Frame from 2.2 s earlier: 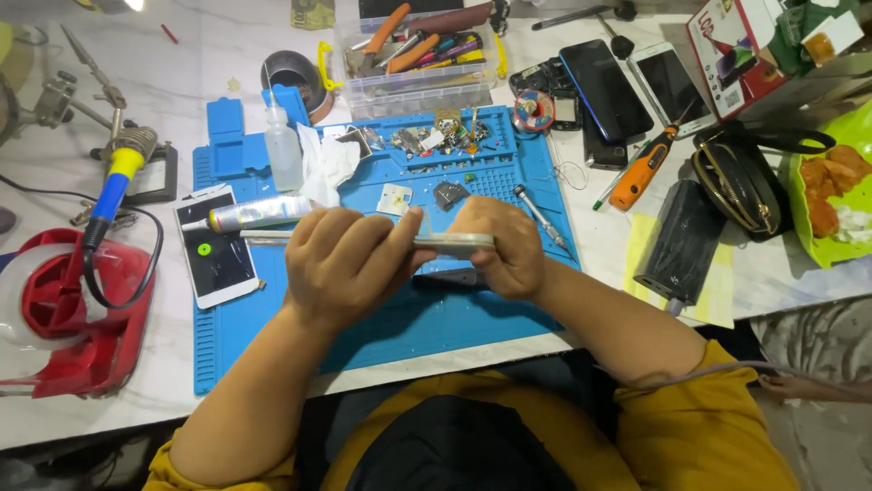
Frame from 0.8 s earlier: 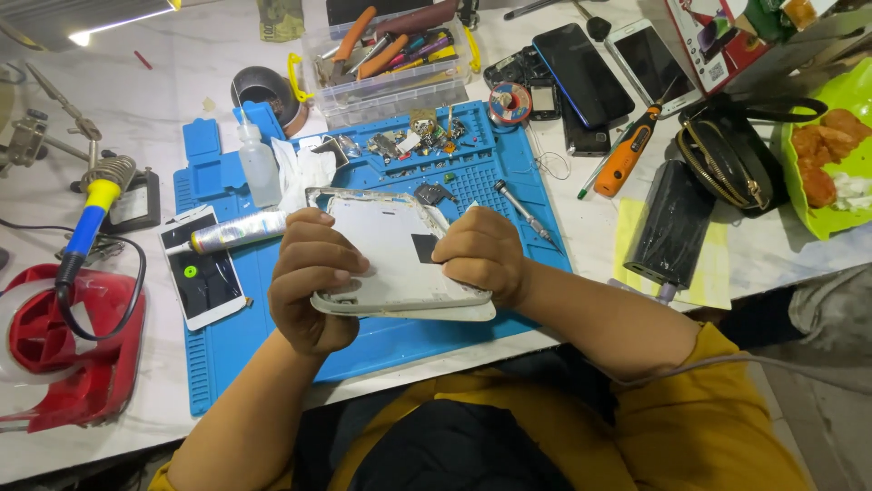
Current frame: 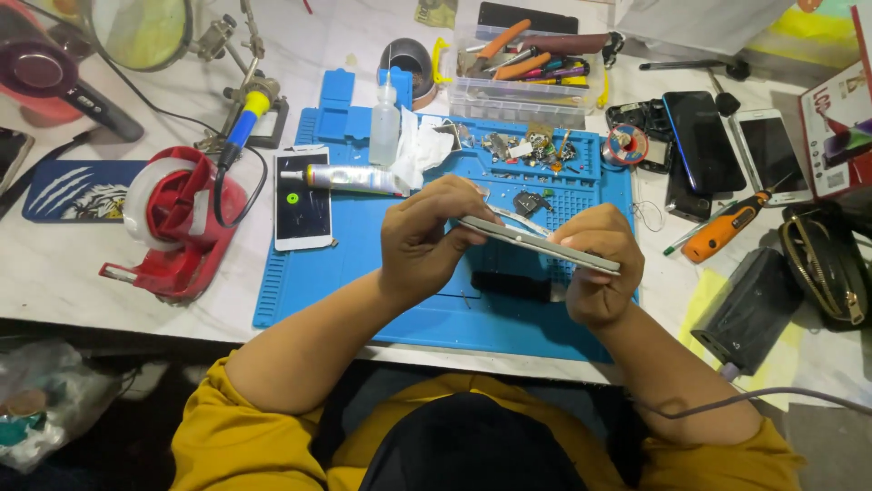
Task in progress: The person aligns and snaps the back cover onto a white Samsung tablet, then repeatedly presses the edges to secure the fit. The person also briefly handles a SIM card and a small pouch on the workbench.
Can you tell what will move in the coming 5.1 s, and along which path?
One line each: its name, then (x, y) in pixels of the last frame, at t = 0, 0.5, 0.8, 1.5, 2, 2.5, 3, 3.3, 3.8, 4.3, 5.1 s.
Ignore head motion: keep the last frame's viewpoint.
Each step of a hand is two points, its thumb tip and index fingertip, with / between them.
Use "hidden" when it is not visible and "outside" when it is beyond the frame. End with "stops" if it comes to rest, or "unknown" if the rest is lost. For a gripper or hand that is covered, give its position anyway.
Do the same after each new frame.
white Samsung tablet with back cover: (534, 241) (537, 245) (541, 243) (525, 232) (512, 227) (498, 227) (542, 233) (549, 244) (532, 251) (512, 219) (511, 220)
small folded banknote: hidden hidden hidden (600, 223) (626, 229) (608, 233) (635, 217) (630, 227) (602, 246) hidden hidden
left hand: (492, 232)/(495, 219) (492, 239)/(496, 223) (493, 243)/(498, 233) (513, 262)/(506, 249) (534, 282)/(534, 273) (532, 292)/(535, 288) (500, 246)/(498, 229) (530, 278)/(530, 258) (531, 317)/(530, 300) (465, 253)/(475, 226) (531, 238)/(523, 246)
right hand: (605, 279)/(562, 248) (592, 274)/(579, 238) (599, 271)/(580, 236) (581, 289)/(572, 264) (546, 280)/(545, 258) (534, 291)/(534, 277) (584, 262)/(592, 254) (562, 281)/(567, 275) (538, 316)/(535, 291) (554, 241)/(554, 225) (529, 245)/(538, 247)

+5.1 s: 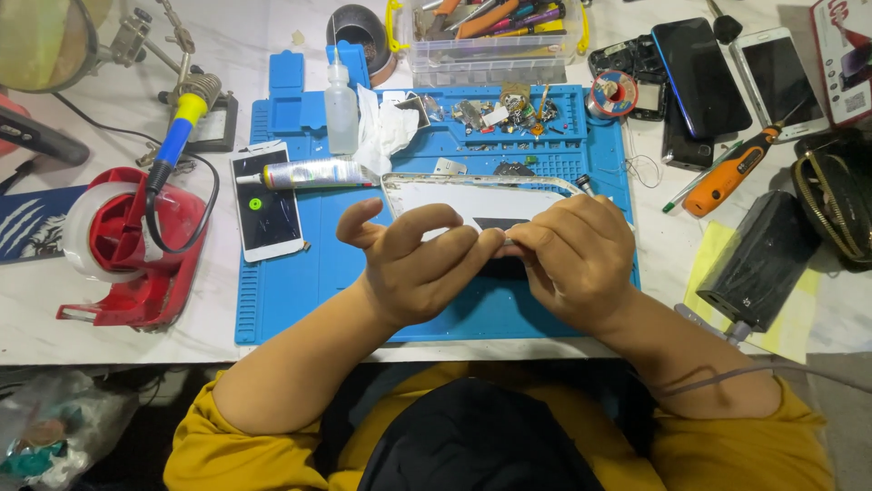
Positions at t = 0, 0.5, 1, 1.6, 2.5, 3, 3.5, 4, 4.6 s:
white Samsung tablet with back cover: (477, 209) (475, 186) (460, 194) (465, 205) (493, 206) (481, 212) (475, 216) (488, 210) (497, 213)
left hand: (500, 229)/(493, 238) (469, 194)/(471, 183) (494, 212)/(486, 228) (501, 221)/(489, 198) (501, 260)/(504, 231) (513, 305)/(516, 276) (462, 291)/(474, 258) (503, 271)/(494, 245) (502, 272)/(493, 253)
right hand: (502, 234)/(513, 234) (531, 197)/(542, 193) (506, 224)/(512, 222) (526, 213)/(535, 209) (525, 254)/(534, 232) (504, 283)/(513, 262) (509, 250)/(520, 228) (517, 260)/(523, 237) (509, 268)/(518, 236)

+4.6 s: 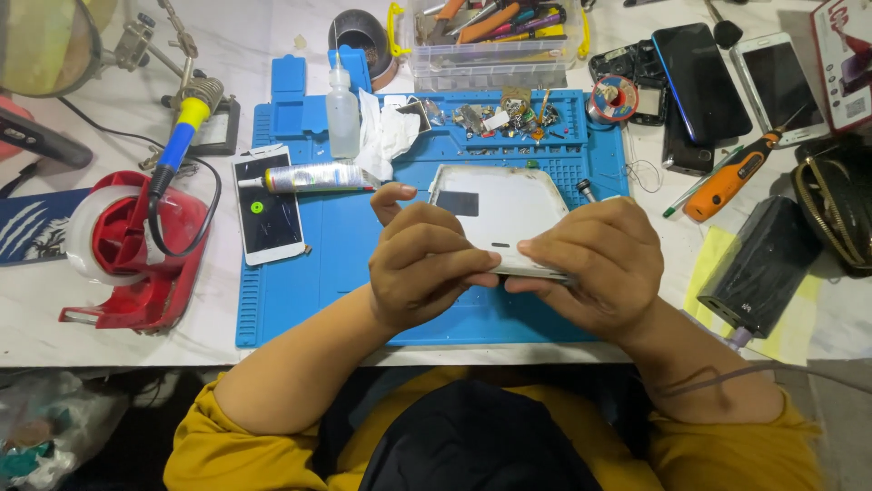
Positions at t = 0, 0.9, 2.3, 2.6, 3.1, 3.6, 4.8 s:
white Samsung tablet with back cover: (497, 221) (507, 229) (507, 222) (508, 224) (484, 194) stops
left hand: (503, 279)/(494, 260) (525, 301)/(520, 276) (510, 271)/(504, 258) (509, 270)/(503, 271) (465, 203)/(451, 188) (476, 191)/(483, 188) (466, 182)/(466, 178)
right hand: (509, 275)/(519, 244) (519, 312)/(514, 280) (505, 261)/(500, 241) (501, 260)/(504, 253) (529, 200)/(531, 188) (519, 203)/(524, 192) (528, 194)/(536, 188)

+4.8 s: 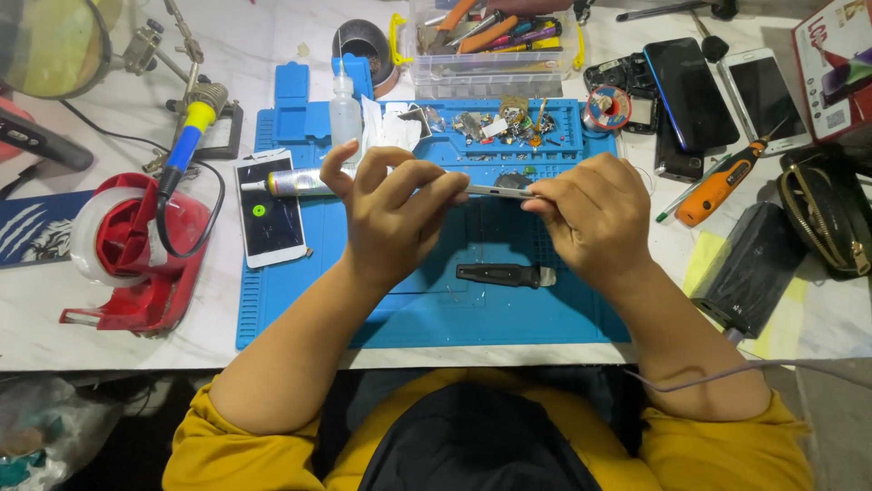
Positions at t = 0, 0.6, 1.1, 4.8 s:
white Samsung tablet with back cover: (484, 192) (473, 172) (458, 139) (486, 187)
small folded banknote: hidden (581, 193) (729, 139) hidden
left hand: (467, 184)/(467, 180) (441, 163)/(441, 158) (434, 154)/(433, 158) (453, 207)/(463, 198)
right hand: (527, 196)/(535, 191) (534, 178)/(551, 176) (696, 168)/(755, 141) unknown

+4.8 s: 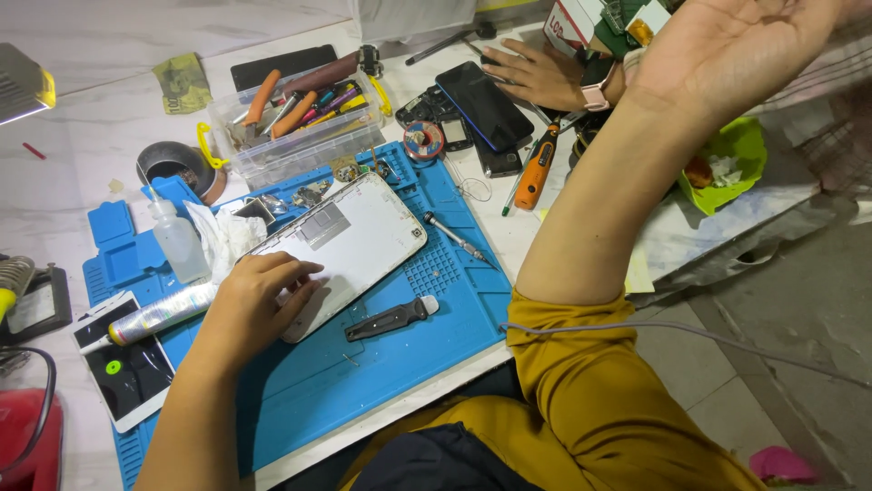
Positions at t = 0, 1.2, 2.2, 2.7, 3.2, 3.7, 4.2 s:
left hand: (313, 284)/(320, 271) (319, 289)/(323, 273) (319, 290)/(325, 278) (319, 287)/(320, 261) (314, 292)/(298, 243) (315, 293)/(289, 237) (312, 287)/(276, 229)

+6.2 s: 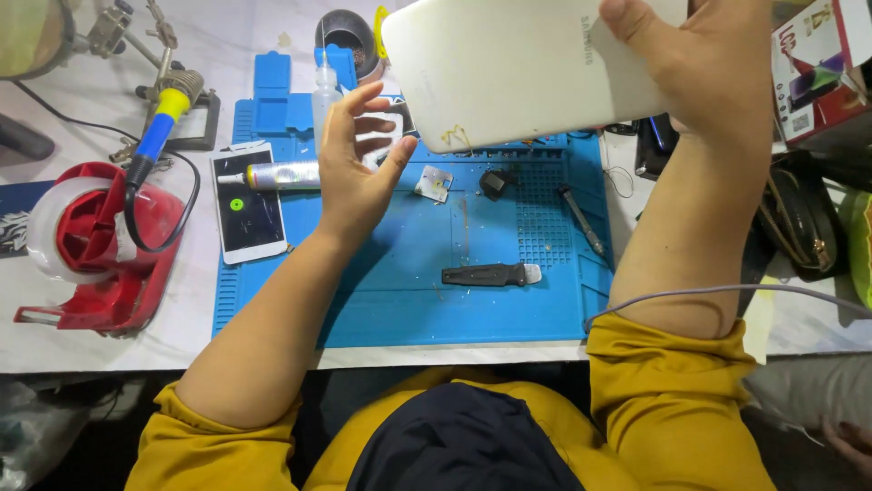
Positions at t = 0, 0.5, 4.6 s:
white Samsung tablet with back cover: (538, 65) (514, 75) (500, 56)
left hand: (413, 139)/(388, 98) (445, 171)/(445, 156) (448, 173)/(432, 172)
right hand: (609, 1)/outside (594, 10)/outside (593, 75)/(622, 40)

